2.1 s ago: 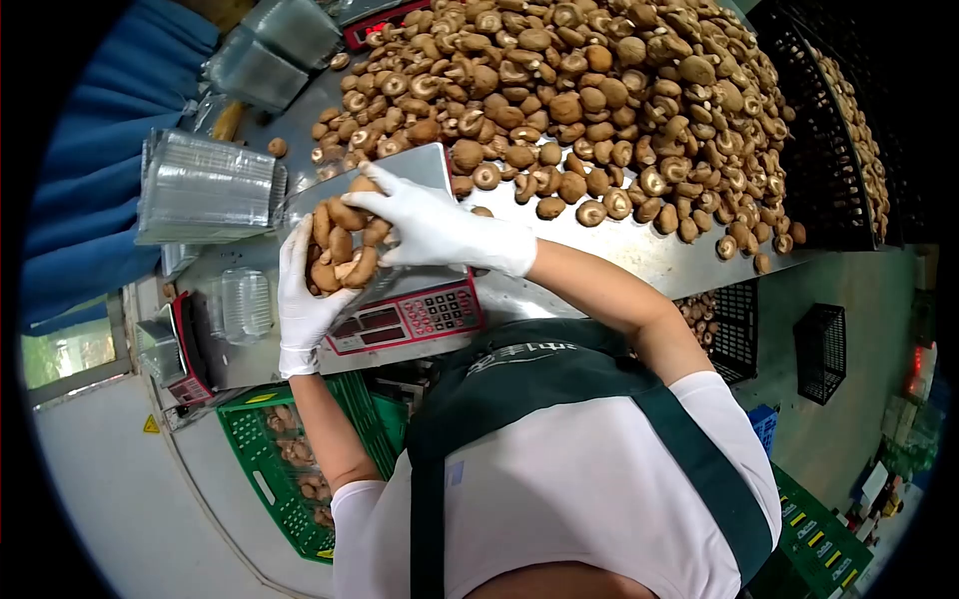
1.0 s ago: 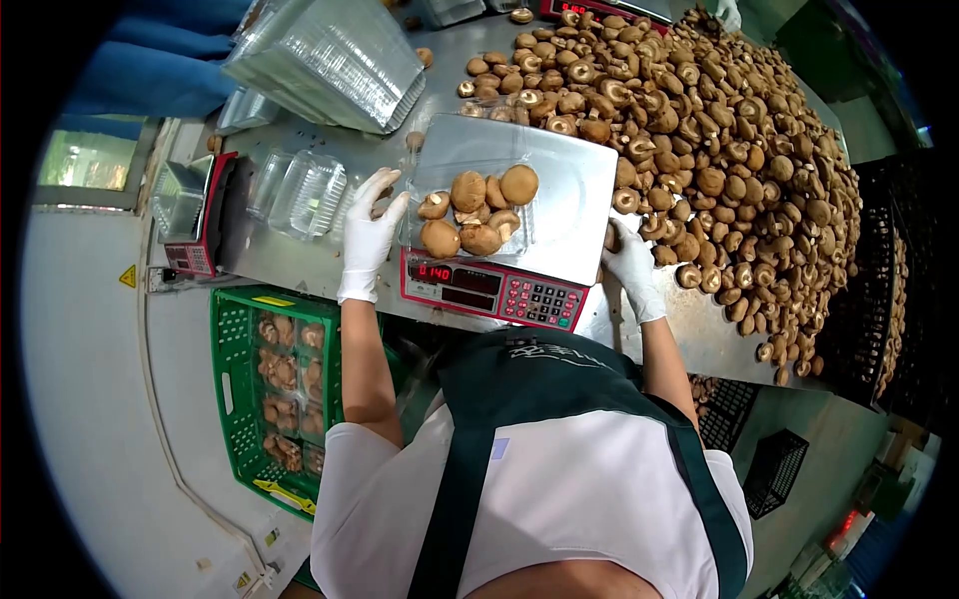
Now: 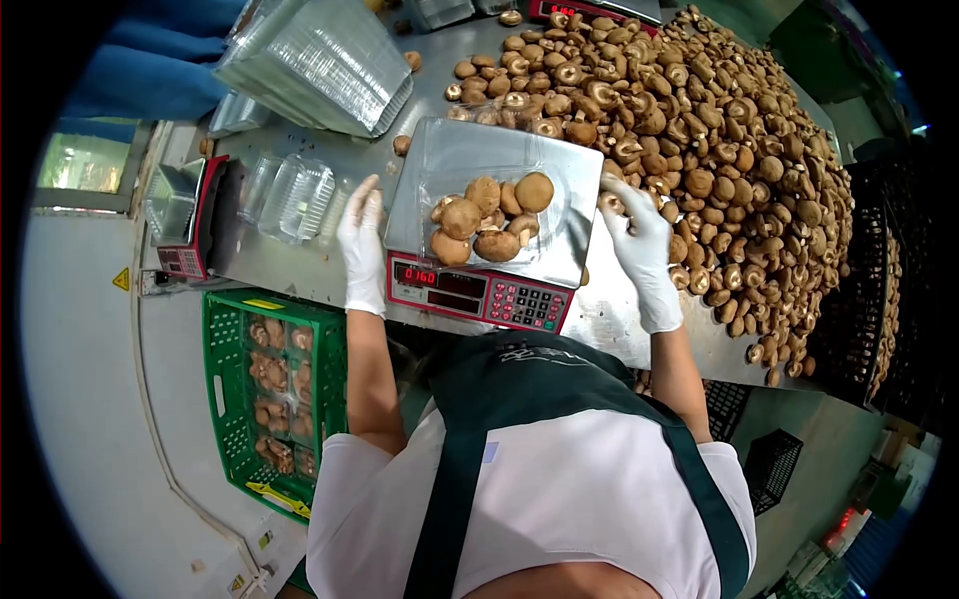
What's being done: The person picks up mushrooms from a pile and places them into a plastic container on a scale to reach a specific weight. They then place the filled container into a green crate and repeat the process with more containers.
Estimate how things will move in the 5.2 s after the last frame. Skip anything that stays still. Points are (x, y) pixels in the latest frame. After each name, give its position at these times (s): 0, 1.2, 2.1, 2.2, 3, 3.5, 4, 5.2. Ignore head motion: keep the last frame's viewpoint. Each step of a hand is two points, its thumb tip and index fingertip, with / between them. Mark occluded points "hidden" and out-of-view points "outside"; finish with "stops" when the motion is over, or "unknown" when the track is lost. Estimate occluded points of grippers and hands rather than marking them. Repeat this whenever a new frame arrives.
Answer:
brown shiitake mushroom: (460, 217) (634, 274) hidden hidden hidden hidden hidden hidden
large shiitake mushroom: hidden hidden (703, 173) (702, 174) (636, 213) (560, 227) (501, 218) (501, 218)
brown shiitake mushroom: hidden hidden hidden hidden hidden hidden (679, 248) (616, 202)
left hand: (372, 192)/(374, 178) (476, 213)/(464, 179) (510, 232)/(491, 195) (498, 243)/(475, 207) (496, 211)/(485, 178) (495, 204)/(488, 173) (474, 201)/(461, 170) (454, 209)/(436, 182)
right hand: (603, 207)/(606, 181) (641, 285)/(644, 269) (698, 182)/(700, 171) (694, 181)/(699, 172) (669, 201)/(638, 186) (555, 243)/(576, 198) (678, 261)/(683, 236) (616, 224)/(623, 185)

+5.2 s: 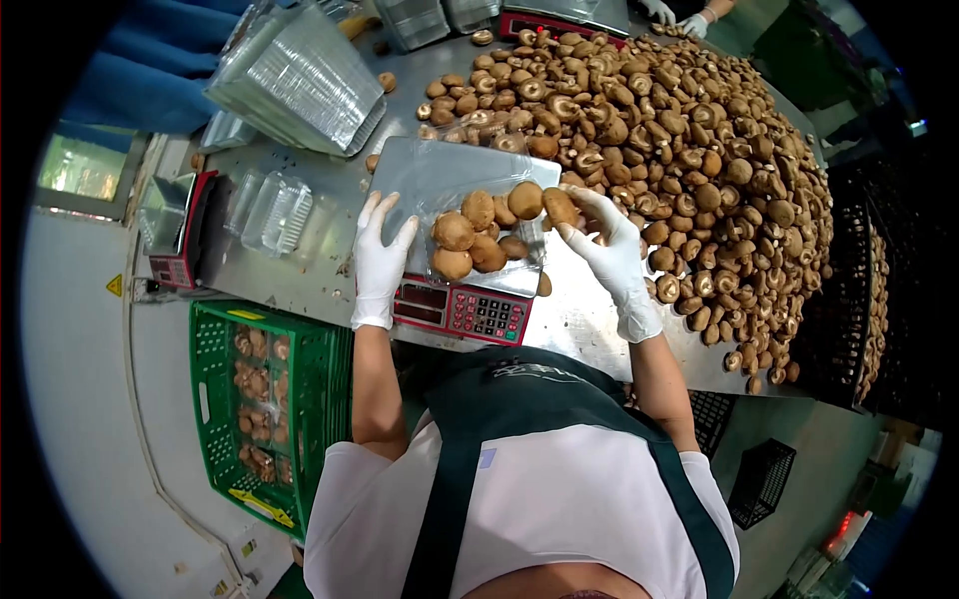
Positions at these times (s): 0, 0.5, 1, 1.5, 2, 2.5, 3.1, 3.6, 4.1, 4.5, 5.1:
clear plastic clamshell container: (482, 229) (482, 229) (482, 229) (482, 229) (481, 223) (484, 229) (484, 231) (469, 324) (421, 323) (275, 365) (236, 336)
handful of brown mushrooms: (481, 234) (481, 234) (481, 234) (481, 234) (481, 234) (481, 234) (482, 235) (460, 330) (405, 337) (270, 372) (233, 335)
large shiitake mushroom: (453, 231) (453, 231) (453, 231) (453, 231) (453, 231) (453, 231) (453, 229) (419, 305) hidden hidden hidden
brown shiitake mushroom: (560, 208) (612, 227) (614, 229) (618, 229) (636, 223) hidden hidden hidden hidden hidden hidden
round shiitake mushroom: (526, 201) (526, 201) (526, 197) (513, 217) (513, 217) (513, 217) hidden hidden hidden hidden hidden
left hand: (411, 222)/(394, 197) (421, 178)/(400, 158) (521, 209)/(528, 183) (465, 169)/(467, 140) (429, 133)/(409, 125) (421, 261)/(411, 237) (431, 277)/(427, 267) (421, 320)/(398, 296) (348, 365)/(330, 318) (251, 388)/(261, 368) (242, 347)/(239, 354)
right hand: (560, 230)/(569, 191) (601, 233)/(622, 218) (606, 236)/(625, 223) (614, 237)/(635, 220) (632, 226)/(642, 208) (556, 258)/(563, 241) (549, 267)/(551, 263) (538, 305)/(536, 302) (455, 353)/(448, 334) (387, 379)/(383, 373) (456, 349)/(459, 346)

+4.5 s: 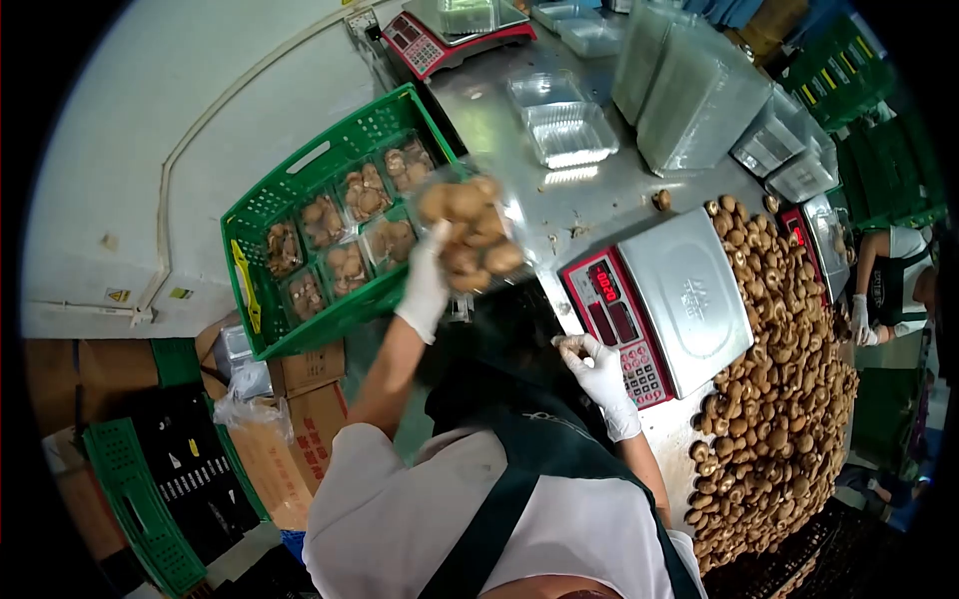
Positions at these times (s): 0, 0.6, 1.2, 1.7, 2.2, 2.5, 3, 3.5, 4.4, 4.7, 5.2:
clear plastic clamshell container: (469, 228) (401, 150) hidden hidden hidden hidden (431, 180) stops
clear plastic clamshell container: (566, 132) (566, 132) (571, 135) (566, 126) (569, 100) (594, 73) (695, 308) (683, 307) stops
handful of brown mushrooms: (469, 231) (401, 146) hidden hidden hidden hidden hidden hidden hidden hidden hidden
left hand: (444, 223)/(460, 217) (399, 164)/(386, 164) (569, 158)/(566, 150) (560, 129)/(559, 128) (556, 96)/(554, 92) (588, 78)/(584, 72) (675, 324)/(678, 324) (740, 434)/(763, 411) (673, 442)/(698, 428) (684, 446)/(709, 434) (701, 426)/(721, 417)
right hand: (563, 351)/(563, 344) (606, 377)/(607, 377) (638, 398)/(636, 395) (653, 423)/(650, 417) (667, 437)/(664, 430) (672, 444)/(670, 434) (685, 466)/(681, 458) (701, 494)/(725, 498) (677, 473)/(714, 460) (695, 495)/(721, 495) (714, 461)/(743, 455)

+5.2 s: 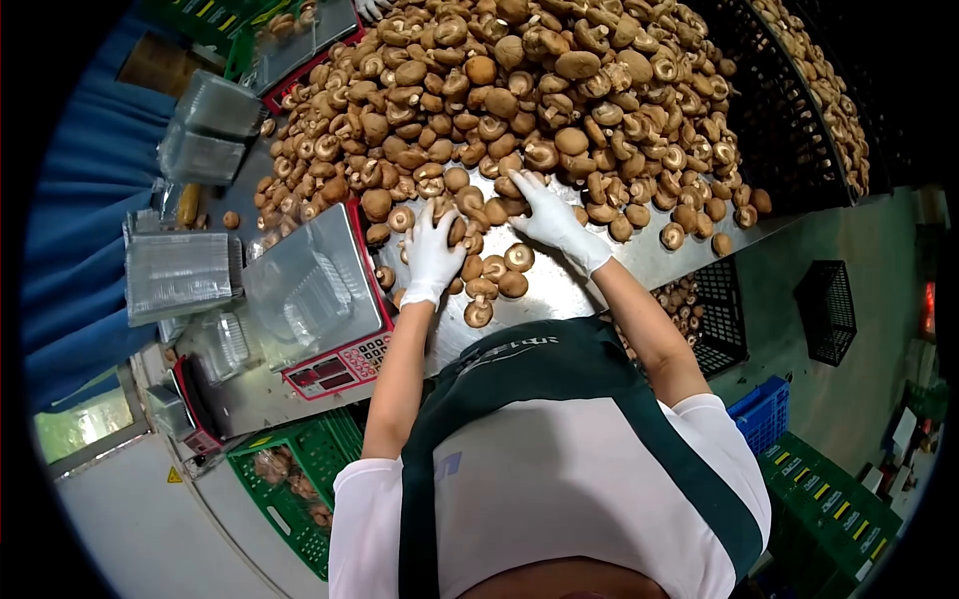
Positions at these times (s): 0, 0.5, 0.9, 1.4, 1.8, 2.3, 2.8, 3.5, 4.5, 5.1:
bunch of small mushrooms: hidden (482, 237) (549, 227) (492, 197) (526, 213) (621, 291) hidden hidden hidden hidden
bunch of small mushrooms: hidden hidden hidden hidden hidden hidden hidden (500, 183) (478, 163) (512, 174)
left hand: (460, 244)/(452, 214) (439, 285)/(421, 264) (429, 235)/(417, 218) (451, 214)/(437, 200) (460, 205)/(452, 203) (518, 289)/(515, 250) (489, 250)/(477, 219) (436, 262)/(417, 237) (445, 233)/(438, 211) (482, 207)/(469, 178)
right hand: (514, 221)/(514, 168) (478, 250)/(473, 230) (559, 232)/(537, 209) (489, 210)/(488, 184) (539, 199)/(514, 191) (653, 274)/(615, 277) (608, 224)/(605, 206) (494, 196)/(500, 185) (484, 170)/(487, 168) (508, 181)/(508, 163)

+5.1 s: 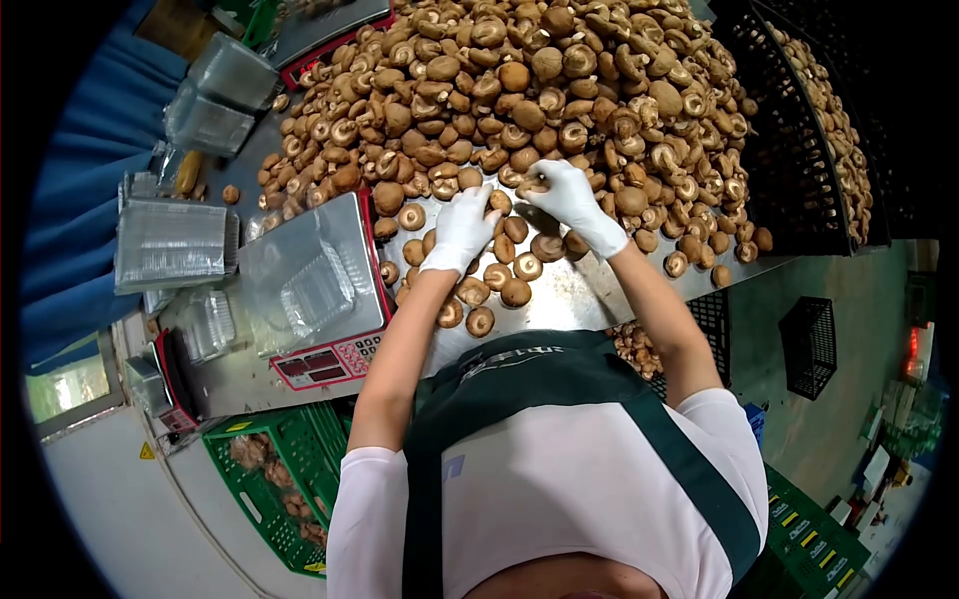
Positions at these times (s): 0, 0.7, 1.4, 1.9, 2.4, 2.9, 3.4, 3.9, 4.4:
bunch of small mushrooms: (532, 186) (567, 246) (553, 319) (638, 329) hidden hidden hidden hidden hidden
brown shiitake mushroom: hidden hidden (506, 250) (506, 250) (506, 249) (475, 252) (611, 334) hidden hidden
left hand: (498, 214)/(488, 184) (522, 205)/(509, 184) (512, 280)/(505, 266) (464, 258)/(459, 245) (505, 256)/(504, 242) (469, 260)/(461, 242) (529, 304)/(529, 284) (452, 314)/(436, 286) (472, 316)/(451, 282)
right hand: (528, 192)/(530, 174) (594, 228)/(570, 228) (554, 287)/(526, 293) (670, 306)/(627, 303) (633, 281)/(631, 272) (524, 206)/(523, 198) (613, 331)/(595, 312) (553, 291)/(549, 277) (483, 247)/(476, 238)

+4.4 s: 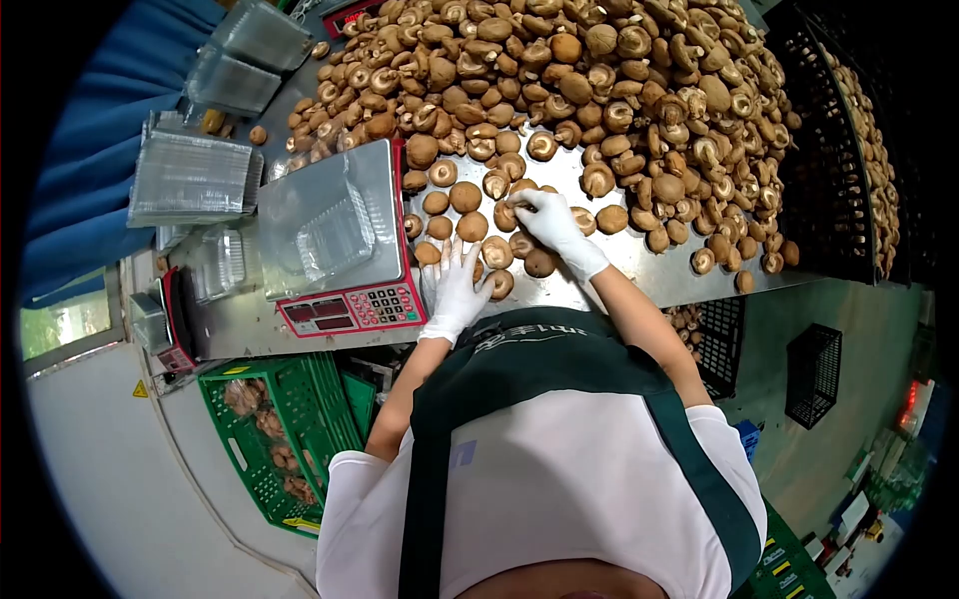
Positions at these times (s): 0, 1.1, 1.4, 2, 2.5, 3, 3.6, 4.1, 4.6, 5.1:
handful of brown mushrooms: (502, 240) (523, 234) (522, 212) (524, 247) (518, 231) (297, 223) (313, 245) stops
bunch of small mushrooms: hidden hidden hidden hidden hidden (517, 297) (528, 285) (524, 196) (488, 166) (568, 287)
left hand: (492, 281)/(476, 243) (509, 290)/(474, 220) (517, 243)/(486, 171) (519, 280)/(502, 214) (516, 269)/(503, 201) (311, 260)/(268, 209) (352, 237)/(337, 204) (452, 208)/(446, 206) (462, 230)/(459, 210) (525, 262)/(515, 203)
right hand: (513, 212)/(507, 202) (552, 277)/(577, 207) (535, 241)/(554, 168) (534, 274)/(543, 210) (533, 260)/(540, 200) (314, 249)/(291, 185) (531, 303)/(533, 280) (523, 204)/(534, 178) (496, 172)/(497, 159) (574, 292)/(560, 277)

